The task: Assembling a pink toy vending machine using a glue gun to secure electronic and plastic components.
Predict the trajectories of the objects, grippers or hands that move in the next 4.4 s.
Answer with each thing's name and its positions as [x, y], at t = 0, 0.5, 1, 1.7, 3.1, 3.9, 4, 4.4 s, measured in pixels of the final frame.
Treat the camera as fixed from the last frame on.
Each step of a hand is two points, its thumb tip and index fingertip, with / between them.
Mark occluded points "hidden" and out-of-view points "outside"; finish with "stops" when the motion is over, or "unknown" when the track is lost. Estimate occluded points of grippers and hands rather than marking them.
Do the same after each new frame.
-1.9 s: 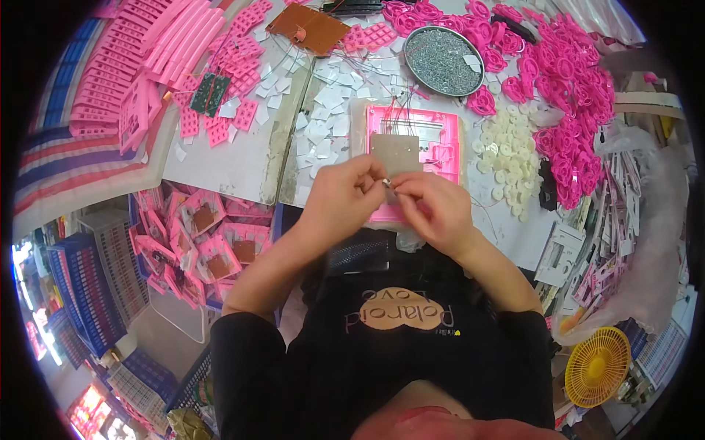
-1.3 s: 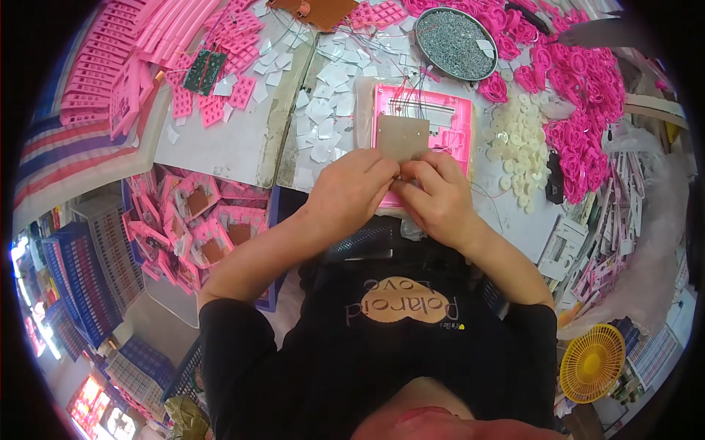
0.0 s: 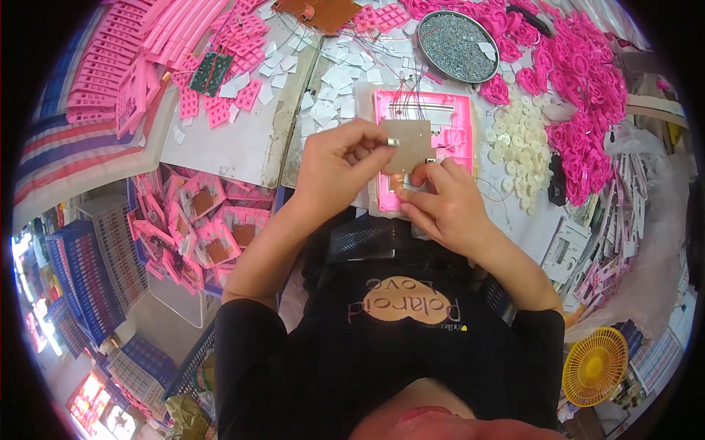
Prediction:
brown circuit board with wires: [407, 145] [407, 145] [407, 145] [407, 145] [400, 153] [411, 153] [411, 153] [416, 162]
left hand: [388, 150]/[385, 144] [418, 186]/[424, 172] [421, 214]/[430, 205] [410, 214]/[440, 206] [415, 101]/[408, 96] [419, 130]/[423, 125] [417, 133]/[421, 127] [422, 129]/[419, 124]
right hand: [411, 209]/[405, 186] [457, 187]/[459, 174] [459, 207]/[462, 200] [452, 211]/[458, 204] [419, 134]/[420, 124] [441, 120]/[443, 114] [440, 123]/[442, 117] [443, 167]/[446, 160]

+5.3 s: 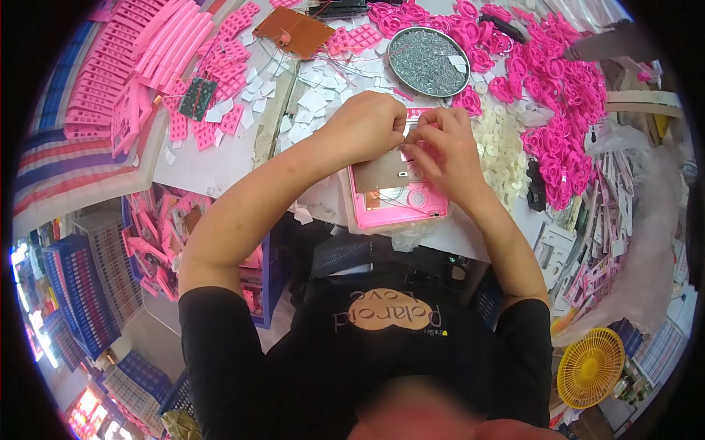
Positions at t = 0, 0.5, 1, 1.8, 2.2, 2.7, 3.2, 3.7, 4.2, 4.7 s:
black plastic component: hidden hidden hidden hidden hidden hidden hidden [563, 135] [394, 160] [396, 161]
brown circuit board with wires: [381, 169] [379, 170] [378, 167] [381, 167] [384, 169] [381, 164] [389, 166] [379, 165] [371, 180] [377, 179]
left hand: [396, 137]/[392, 130] [393, 132]/[391, 128] [392, 111]/[393, 108] [383, 123]/[378, 113] [385, 139]/[380, 132] [373, 142]/[367, 137] [373, 156]/[371, 148] [369, 155]/[367, 149] [369, 153]/[365, 147] [374, 161]/[371, 153]
right hand: [413, 147]/[414, 140] [422, 167]/[417, 159] [412, 164]/[405, 149] [397, 127]/[400, 124] [406, 149]/[406, 133] [413, 174]/[412, 163] [504, 32]/[500, 15] [544, 135]/[566, 110] [408, 178]/[404, 138] [405, 179]/[397, 149]

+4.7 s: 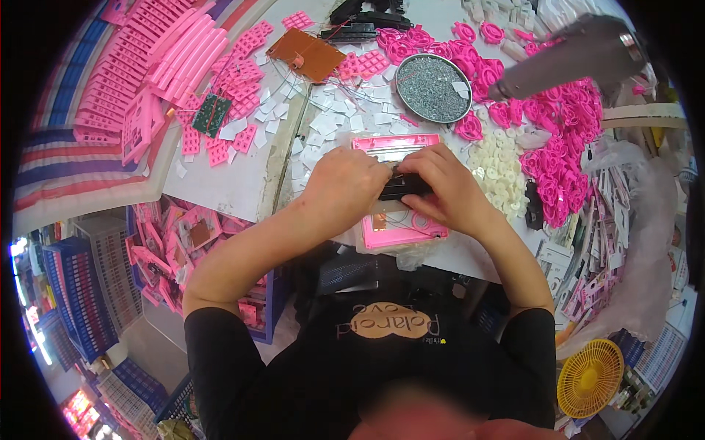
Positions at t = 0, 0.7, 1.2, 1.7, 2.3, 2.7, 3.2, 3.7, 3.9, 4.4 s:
grey electric screwdriver: [573, 60] [573, 60] [573, 60] [573, 60] [562, 41] [595, 160] [561, 219] [522, 183] [511, 182] [495, 202]
black plastic component: [403, 185] [386, 189] [391, 189] [400, 188] [415, 183] [415, 183] [418, 178] [395, 188] [392, 189] [383, 191]
left hand: [383, 184]/[380, 176] [391, 173]/[384, 167] [395, 175]/[387, 167] [398, 171]/[389, 164] [442, 100]/[431, 94] [435, 152]/[431, 145] [417, 207]/[413, 188] [385, 207]/[384, 179] stops
right hand: [411, 202]/[405, 174] [415, 206]/[408, 179] [417, 211]/[420, 197] [422, 203]/[412, 182] [517, 53]/[512, 13] [530, 150]/[541, 91] [471, 223]/[492, 163] [421, 181]/[437, 139] [409, 182]/[422, 143] [385, 189]/[397, 170]

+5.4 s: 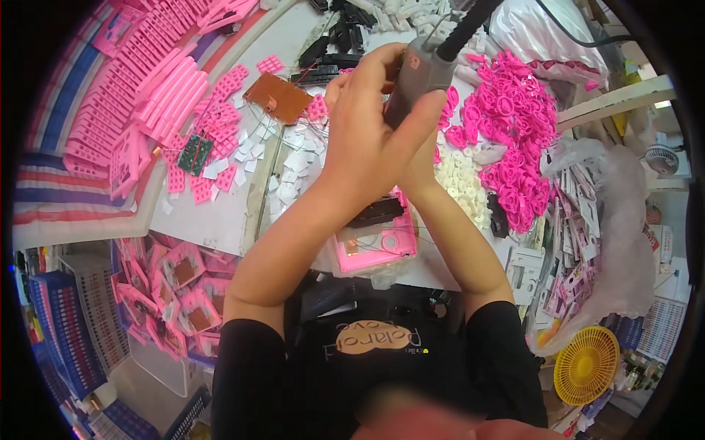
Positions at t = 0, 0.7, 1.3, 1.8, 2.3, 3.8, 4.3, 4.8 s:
grey electric screwdriver: [416, 82] [468, 191] [471, 197] [466, 196] [511, 164] [541, 131] [541, 131] [530, 46]
black plastic component: [374, 212] [362, 216] [360, 214] [357, 217] [370, 213] [351, 215] [357, 213] [361, 211]
left hand: [441, 129]/[402, 59] [357, 236]/[353, 208] [361, 236]/[355, 210] [357, 232]/[353, 208] [356, 234]/[356, 208] [348, 206]/[346, 201] [355, 208]/[351, 202] [350, 205]/[346, 204]
right hand: [369, 112]/[384, 89] [368, 201]/[377, 166] [366, 208]/[378, 173] [355, 207]/[370, 181] [416, 202]/[428, 105] [373, 229]/[362, 207] [391, 239]/[375, 210] [521, 57]/[528, 43]

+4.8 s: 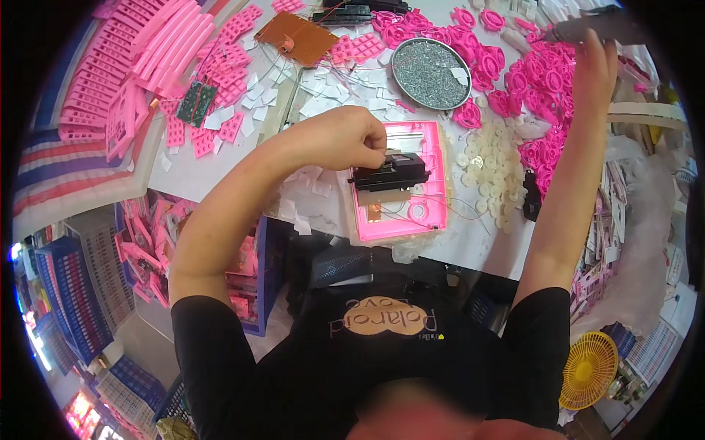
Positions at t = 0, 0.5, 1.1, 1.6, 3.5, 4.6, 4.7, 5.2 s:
grey electric screwdriver: [595, 27] [497, 5] [548, 26] [607, 138] [563, 161] [510, 173] [508, 179] [569, 142]
black plastic component: [390, 172] [408, 179] [408, 179] [416, 177] [393, 176] [394, 187] [394, 187] [405, 182]
left hand: [376, 162]/[370, 161] [497, 48]/outside [556, 84]/outside [418, 176]/[405, 167] [376, 194]/[379, 165] [378, 205]/[379, 175] stops
right hand: [583, 35]/[591, 24] [428, 36]/[438, 9] [449, 67]/[459, 23] [513, 132]/[517, 61] [461, 148]/[471, 86] [382, 175]/[399, 140] [382, 178]/[396, 138] [479, 136]/[488, 46]

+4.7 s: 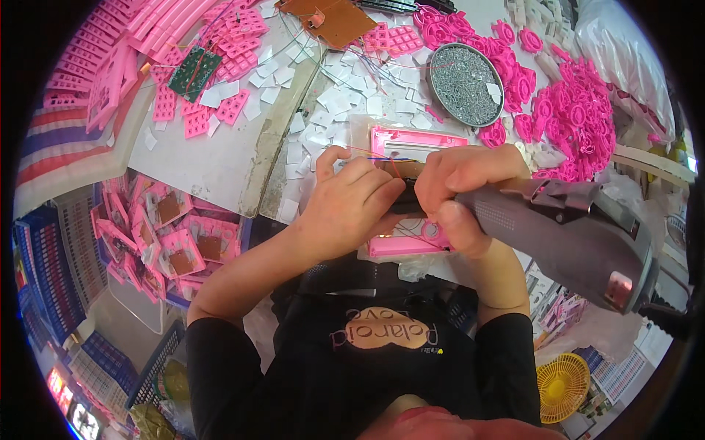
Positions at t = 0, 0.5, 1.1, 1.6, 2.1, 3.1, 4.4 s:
grey electric screwdriver: [549, 231] [601, 198] [641, 102] [641, 102] [641, 102] [577, 94] [628, 236]
black plastic component: [405, 198] [418, 194] [420, 163] [414, 147] [403, 142] [403, 140] [434, 146]
left hand: [390, 218]/[399, 188] [387, 218]/[400, 185] [385, 194]/[378, 150] [393, 198]/[401, 148] [388, 198]/[395, 148] [459, 82]/[450, 77] [452, 175]/[451, 168]
right hand: [428, 210]/[454, 169] [549, 195]/[572, 97] [445, 173]/[442, 150] [441, 158]/[441, 126] [432, 163]/[428, 128] [562, 71]/[564, 44] [589, 214]/[619, 162]

